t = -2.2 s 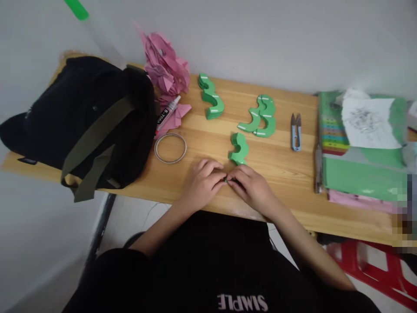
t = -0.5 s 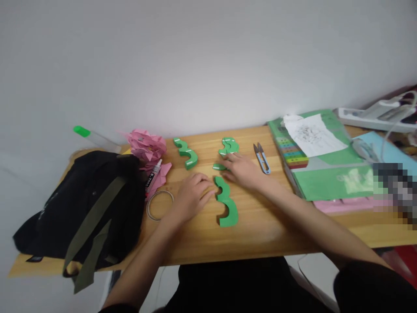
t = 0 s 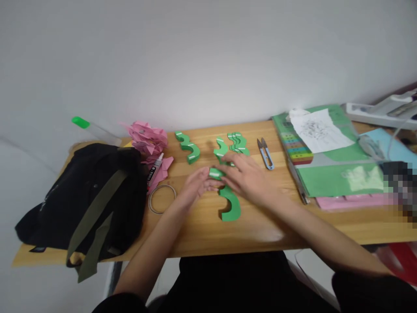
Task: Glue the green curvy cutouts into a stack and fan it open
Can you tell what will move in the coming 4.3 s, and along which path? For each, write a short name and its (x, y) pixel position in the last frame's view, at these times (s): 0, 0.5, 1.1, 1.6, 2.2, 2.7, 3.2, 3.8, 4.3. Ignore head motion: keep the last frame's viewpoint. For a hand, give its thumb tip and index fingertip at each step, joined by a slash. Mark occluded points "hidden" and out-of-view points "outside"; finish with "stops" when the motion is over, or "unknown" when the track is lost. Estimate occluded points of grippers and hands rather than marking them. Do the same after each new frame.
green curvy paper cutout: (220, 161) (233, 178) (236, 195) (233, 192) stops
stack of green curvy cutouts: (229, 200) (229, 200) (229, 200) (222, 195) stops
left hand: (212, 169)/(216, 169) (226, 201)/(231, 192) (229, 223)/(227, 210) (229, 219)/(227, 212) (227, 220)/(225, 213) stops
right hand: (222, 174)/(215, 166) (231, 184)/(233, 186) (232, 201)/(239, 203) (230, 199)/(236, 200) (230, 199)/(233, 199) (230, 199)/(233, 200) (227, 196)/(231, 197) (228, 191)/(234, 195) (228, 191)/(233, 194)

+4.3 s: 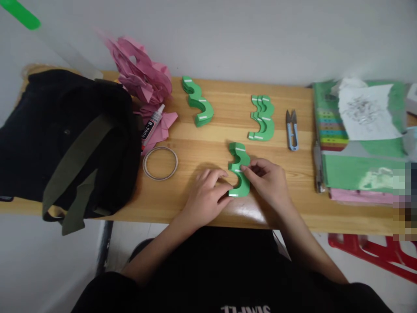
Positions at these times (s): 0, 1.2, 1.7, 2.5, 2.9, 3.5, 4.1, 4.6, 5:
left hand: (231, 195)/(232, 192) (236, 185)/(240, 176) (239, 188)/(239, 174) (240, 186)/(238, 173) (238, 186)/(237, 175) (240, 187)/(239, 169) (239, 173)/(240, 154) (248, 185)/(234, 187) (228, 181)/(231, 184)
right hand: (241, 167)/(244, 172) (240, 163)/(240, 160) (241, 151)/(241, 155) (242, 150)/(243, 154) (241, 150)/(241, 153) (257, 148)/(253, 149) (245, 192)/(245, 173) (247, 199)/(246, 177) (245, 192)/(244, 174)

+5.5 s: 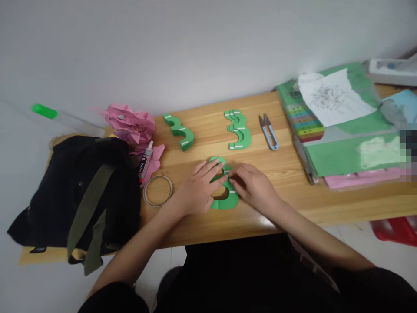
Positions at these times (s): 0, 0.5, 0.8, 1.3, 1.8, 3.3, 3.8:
left hand: (208, 193)/(228, 178) (234, 210)/(221, 187) (225, 201)/(221, 196) (224, 204)/(217, 194) (211, 199)/(214, 201) (222, 202)/(222, 198) (226, 203)/(221, 199)
right hand: (231, 180)/(228, 179) (238, 174)/(228, 163) (248, 179)/(240, 169) (247, 189)/(239, 185) (242, 193)/(236, 191) (243, 191)/(236, 188) (243, 194)/(234, 193)

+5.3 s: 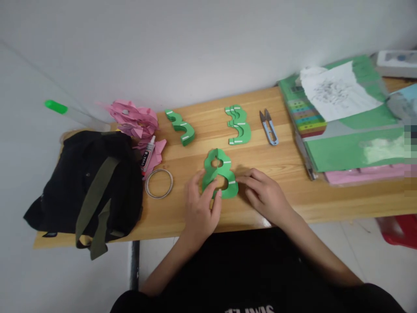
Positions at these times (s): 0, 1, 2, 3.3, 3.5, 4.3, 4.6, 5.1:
left hand: (215, 192)/(219, 183) (214, 184)/(227, 172) (214, 184)/(228, 172) (222, 191)/(228, 172) (223, 194)/(228, 172) (223, 196)/(227, 178) (223, 210)/(231, 194) (225, 211)/(229, 194)
right hand: (248, 186)/(233, 183) (226, 163)/(227, 163) (226, 160)/(228, 162) (355, 73)/(347, 77) (362, 74)/(345, 76) (299, 112)/(298, 112) (242, 181)/(240, 181) (232, 184)/(234, 186)

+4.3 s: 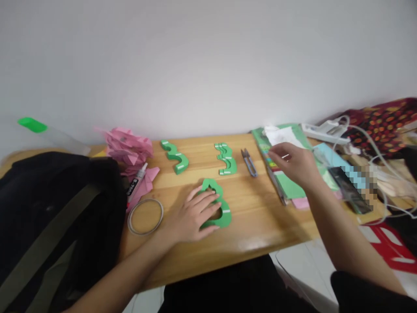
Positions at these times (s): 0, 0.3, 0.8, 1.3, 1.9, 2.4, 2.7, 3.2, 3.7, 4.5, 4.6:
left hand: (219, 225)/(221, 206) (221, 241)/(225, 223) (221, 242)/(223, 223) (222, 241)/(223, 222) (222, 241)/(223, 223) (222, 240)/(223, 223) stops
right hand: (271, 154)/(269, 154) (236, 209)/(233, 209) (224, 212)/(226, 214) (224, 212)/(226, 212) (226, 209)/(227, 213) (226, 212)/(225, 215) (231, 210)/(231, 214) (231, 217)/(238, 216) (230, 208)/(230, 210) (294, 136)/(289, 136) (295, 136)/(290, 135)

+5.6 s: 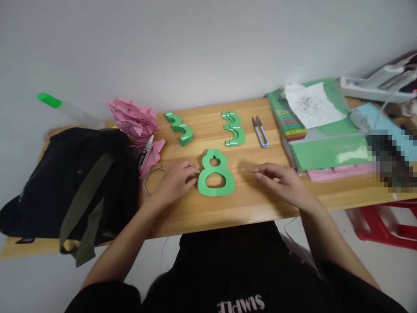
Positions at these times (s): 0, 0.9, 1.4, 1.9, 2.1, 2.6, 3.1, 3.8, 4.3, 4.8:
green curvy paper cutout: (214, 171) (218, 170) (218, 171) (224, 171) (224, 172) (224, 172) (223, 172) (224, 173) (223, 171) (220, 170)
left hand: (196, 176)/(200, 177) (218, 179)/(218, 171) (204, 181)/(212, 172) (223, 184)/(225, 162) (224, 186)/(223, 162) (223, 185)/(224, 164) (222, 183)/(224, 165) (222, 182)/(226, 164) (236, 194)/(222, 182) (220, 187)/(218, 184)
right hand: (256, 175)/(253, 175) (227, 186)/(231, 192) (227, 185)/(232, 191) (234, 177)/(228, 179) (236, 176)/(230, 178) (237, 176)/(231, 177) (228, 213)/(225, 181) (226, 224)/(223, 187) (245, 174)/(239, 171) (241, 181)/(234, 179)

